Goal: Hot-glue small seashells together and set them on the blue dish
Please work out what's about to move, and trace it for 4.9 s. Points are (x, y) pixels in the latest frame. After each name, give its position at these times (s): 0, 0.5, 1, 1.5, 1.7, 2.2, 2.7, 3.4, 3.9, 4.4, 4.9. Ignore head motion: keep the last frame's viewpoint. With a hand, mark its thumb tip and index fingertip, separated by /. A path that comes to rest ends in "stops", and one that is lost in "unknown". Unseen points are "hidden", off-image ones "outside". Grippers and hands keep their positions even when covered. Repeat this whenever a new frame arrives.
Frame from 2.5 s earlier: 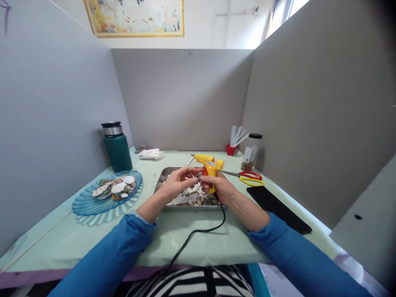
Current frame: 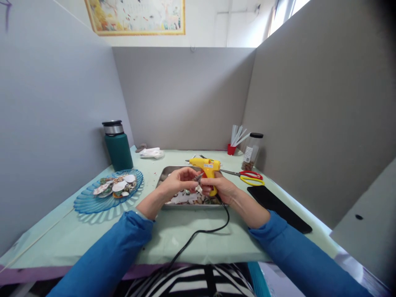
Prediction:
left hand: (200, 185)/(198, 178) (199, 180)/(195, 176) (197, 177)/(194, 175) (196, 178)/(194, 175) (196, 179)/(196, 175) (199, 184)/(199, 174) (200, 186)/(197, 175) (199, 178)/(196, 174) (199, 176)/(195, 177) (201, 181)/(198, 173) (200, 180)/(199, 172)
right hand: (201, 181)/(200, 178) (200, 176)/(200, 173) stops

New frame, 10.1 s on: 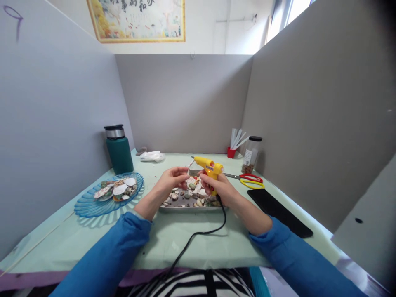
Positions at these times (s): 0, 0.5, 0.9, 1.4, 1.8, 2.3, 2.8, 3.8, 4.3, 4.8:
left hand: (191, 176)/(189, 171) (185, 171)/(186, 165) (184, 170)/(185, 164) (184, 171)/(186, 164) (184, 171)/(186, 164) (184, 171)/(185, 163) (183, 170)/(185, 163) (182, 169)/(185, 162) (183, 170)/(185, 163) (185, 172)/(186, 164)
right hand: (202, 175)/(201, 177) (201, 185)/(198, 182) (201, 188)/(198, 185) (201, 187)/(198, 184) (201, 188)/(198, 184) (202, 188)/(199, 184) (202, 189)/(199, 185) (203, 188)/(199, 184) (205, 176)/(201, 183) (203, 179)/(204, 187)

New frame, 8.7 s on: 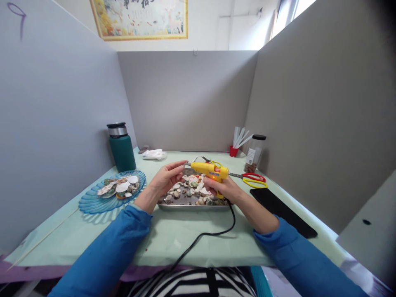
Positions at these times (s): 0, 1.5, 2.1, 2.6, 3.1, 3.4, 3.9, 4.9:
yellow hot glue gun: (213, 171) (213, 171) (212, 173) (213, 172) (211, 174) (206, 177) (203, 182) (203, 182)
right hand: (203, 179)/(206, 185) (203, 181)/(205, 186) (202, 181)/(205, 185) (201, 182)/(206, 187) (207, 184)/(212, 181) (208, 186)/(209, 178) (198, 190)/(200, 191) (197, 166)/(197, 164)

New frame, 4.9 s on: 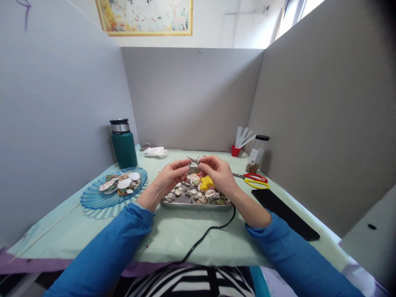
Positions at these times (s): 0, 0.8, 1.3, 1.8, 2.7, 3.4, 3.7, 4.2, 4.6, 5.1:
dark pointed spiral shell: (193, 160) (191, 163) (190, 163) (190, 162) (185, 158) (181, 154) stops
small white seashell: (189, 165) (191, 169) (191, 169) (191, 169) (185, 163) (180, 159) stops
left hand: (189, 169)/(192, 162) (190, 170)/(194, 164) (191, 171)/(195, 165) (191, 171)/(195, 165) (184, 163)/(184, 160) (180, 159)/(179, 157) stops
right hand: (200, 165)/(200, 163) (197, 169)/(196, 168) (197, 169)/(195, 168) (197, 170)/(196, 168) (198, 176)/(196, 178) (190, 184)/(187, 186) (181, 192)/(182, 192) (183, 192)/(183, 192) (193, 178)/(190, 179) (191, 188)/(187, 189)

